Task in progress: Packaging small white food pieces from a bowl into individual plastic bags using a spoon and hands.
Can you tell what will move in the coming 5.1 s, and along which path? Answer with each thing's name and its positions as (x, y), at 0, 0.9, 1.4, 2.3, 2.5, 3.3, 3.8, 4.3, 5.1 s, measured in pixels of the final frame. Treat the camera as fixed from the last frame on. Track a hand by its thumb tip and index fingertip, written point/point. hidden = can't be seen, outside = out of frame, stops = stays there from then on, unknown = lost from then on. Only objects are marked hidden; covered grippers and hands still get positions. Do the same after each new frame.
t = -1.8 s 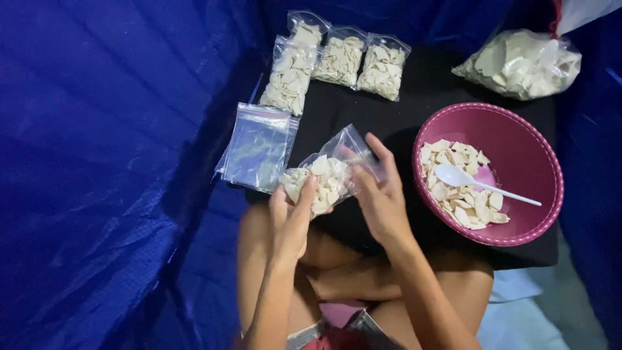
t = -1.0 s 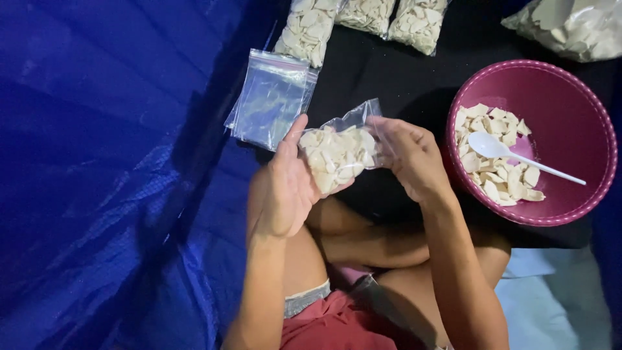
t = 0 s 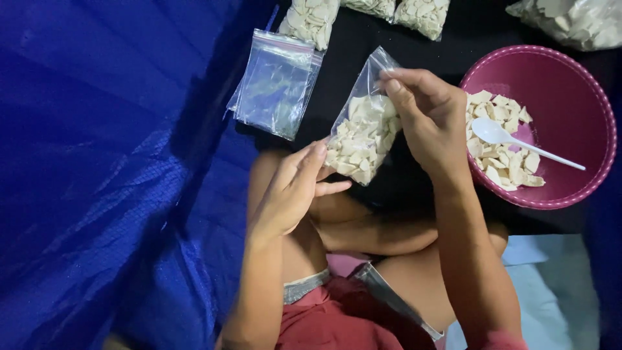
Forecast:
clear zip bag with white food pieces: (363, 124) (384, 123) (419, 111) (432, 118) (432, 120) (436, 121) (436, 120) (430, 112) (430, 113)
white plastic spoon: (517, 142) (517, 142) (517, 142) (517, 142) (511, 148) (526, 184) (549, 171) (585, 98) (542, 76)
left hand: (320, 150)/(341, 139) (384, 151)/(385, 128) (405, 123)/(418, 93) (420, 127)/(427, 96) (419, 127)/(435, 100) (420, 134)/(433, 102) (418, 134)/(432, 103) (421, 140)/(425, 99) (415, 143)/(423, 99)
right hand: (391, 86)/(384, 75) (408, 108)/(405, 103) (443, 141)/(437, 134) (555, 150)/(558, 132) (533, 165)/(528, 155) (522, 205)/(547, 204) (565, 178)/(551, 173) (607, 119)/(588, 107) (563, 96)/(555, 76)

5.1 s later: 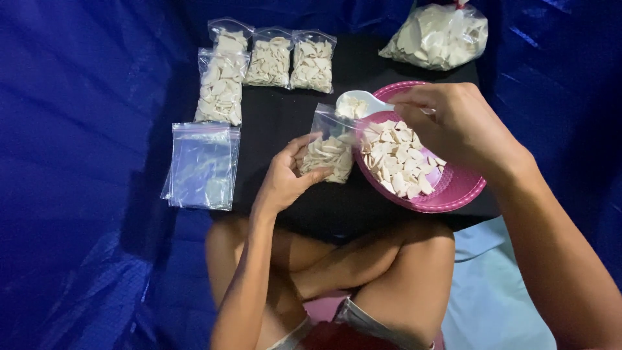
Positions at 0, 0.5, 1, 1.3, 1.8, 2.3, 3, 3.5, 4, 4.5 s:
clear zip bag with white food pieces: (329, 148) (330, 147) (329, 146) (330, 146) (334, 147) (332, 151) (316, 142) (307, 134) (271, 170) (277, 189)
white plastic spoon: (383, 106) (419, 89) (408, 157) (412, 147) (406, 103) (376, 108) (410, 151) (405, 151) stops
left hand: (326, 176)/(320, 138) (326, 177)/(322, 137) (332, 176)/(321, 135) (331, 176)/(320, 137) (328, 177)/(323, 140) (329, 178)/(321, 139) (317, 172)/(313, 143) (309, 184)/(289, 143) (256, 171)/(242, 174) (260, 194)/(258, 186)
right hand: (407, 115)/(398, 100) (441, 100)/(430, 87) (421, 161)/(412, 162) (432, 150)/(420, 147) (427, 108)/(419, 102) (405, 113)/(389, 101) (430, 142)/(424, 127) (285, 171)/(303, 122) (284, 167)/(295, 131) (292, 159)/(290, 157)

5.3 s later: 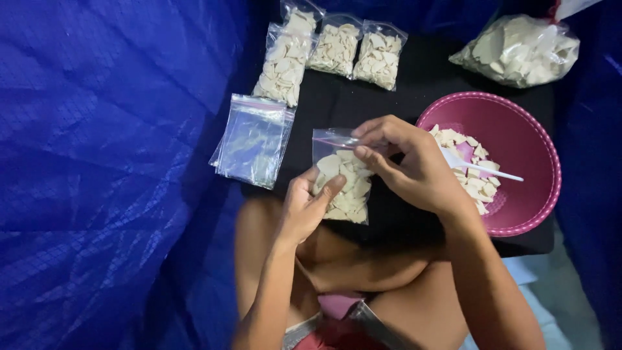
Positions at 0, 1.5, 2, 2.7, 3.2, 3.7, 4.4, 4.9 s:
clear zip bag with white food pieces: (343, 177) (387, 156) (335, 119) (311, 156) (320, 181) (331, 191) (372, 190) (394, 178)
white plastic spoon: (470, 166) (477, 165) (488, 169) stops
left hand: (353, 178)/(343, 192) (386, 166)/(387, 152) (331, 129)/(327, 124) (312, 165)/(307, 152) (315, 191)/(315, 173) (330, 201)/(334, 188) (364, 198)/(368, 174) (390, 190)/(395, 163)
right hand: (357, 150)/(357, 150) (484, 177)/(486, 168) (485, 152)/(493, 140) (365, 182)/(363, 178) (373, 158)/(366, 124) (347, 177)/(332, 136) (402, 172)/(379, 136) (446, 177)/(446, 96)

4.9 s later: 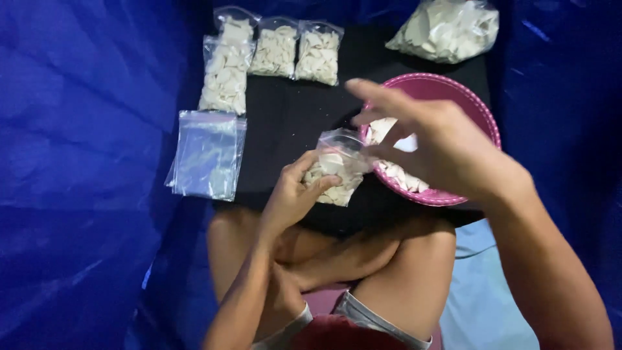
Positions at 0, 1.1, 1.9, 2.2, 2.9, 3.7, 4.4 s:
clear zip bag with white food pieces: (338, 170) (330, 157) (330, 158) (333, 158) (326, 151) (325, 155) (328, 161)
white plastic spoon: (408, 144) (418, 126) (375, 118) (361, 123) (436, 112) (417, 131) (347, 121)
left hand: (336, 182)/(337, 155) (337, 166)/(332, 140) (338, 167)/(331, 141) (337, 166)/(328, 141) (322, 160)/(320, 139) (329, 162)/(325, 141) (328, 166)/(325, 143)
right hand: (378, 161)/(354, 85) (430, 139)/(421, 134) (388, 128)/(377, 123) (368, 132)/(363, 133) (459, 116)/(445, 112) (434, 137)/(421, 135) (367, 128)/(353, 117)

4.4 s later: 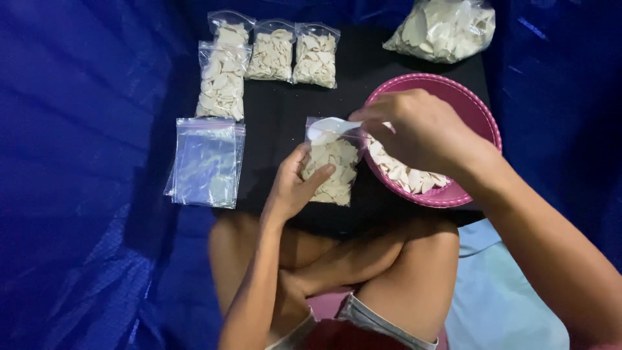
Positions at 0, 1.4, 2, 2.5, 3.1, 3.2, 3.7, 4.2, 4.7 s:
clear zip bag with white food pieces: (331, 165) (332, 165) (335, 167) (329, 167) (307, 143) (299, 136) (283, 145) (292, 145) (288, 142)
white plastic spoon: (351, 124) (416, 114) (370, 115) (372, 125) (412, 132) stops
left hand: (331, 170)/(327, 147) (326, 165)/(328, 152) (329, 165)/(331, 157) (326, 166)/(323, 143) (302, 147)/(302, 130) (292, 141)/(291, 122) (272, 137)/(270, 129) (296, 155)/(241, 92) (290, 158)/(292, 151)
right hand: (371, 131)/(356, 120) (436, 120)/(425, 114) (396, 120)/(376, 111) (396, 130)/(383, 116) (394, 142)/(389, 104) (327, 186)/(340, 115) (284, 177)/(286, 156) (301, 172)/(295, 147) (299, 164)/(296, 143)

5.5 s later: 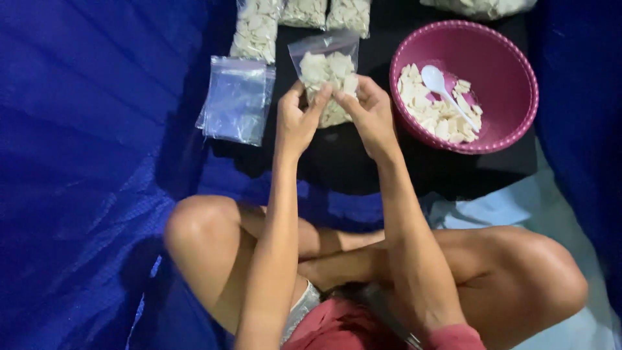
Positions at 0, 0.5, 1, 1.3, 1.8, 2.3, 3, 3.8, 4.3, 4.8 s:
clear zip bag with white food pieces: (328, 78) (330, 76) (334, 67) (301, 89) (300, 108) (315, 110) (346, 67) (372, 79) stops
white plastic spoon: (446, 94) (446, 94) (446, 94) (446, 94) (446, 94) (446, 94) (446, 94) (522, 87) (514, 83) (451, 95)
left hand: (333, 89)/(324, 82) (330, 84)/(321, 90) (291, 105)/(277, 90) (276, 101)/(280, 102) (297, 99)/(278, 98) (308, 105)/(309, 111) (367, 102)/(340, 35) (385, 103)/(380, 45) (383, 102)/(373, 45) (383, 105)/(373, 45)
right hand: (334, 94)/(339, 80) (323, 91)/(330, 81) (346, 74)/(342, 71) (335, 73)/(358, 41) (326, 85)/(325, 84) (322, 70)/(321, 73) (354, 54)/(353, 56) (543, 80)/(551, 88) (534, 87)/(533, 92) (461, 95)/(454, 95)

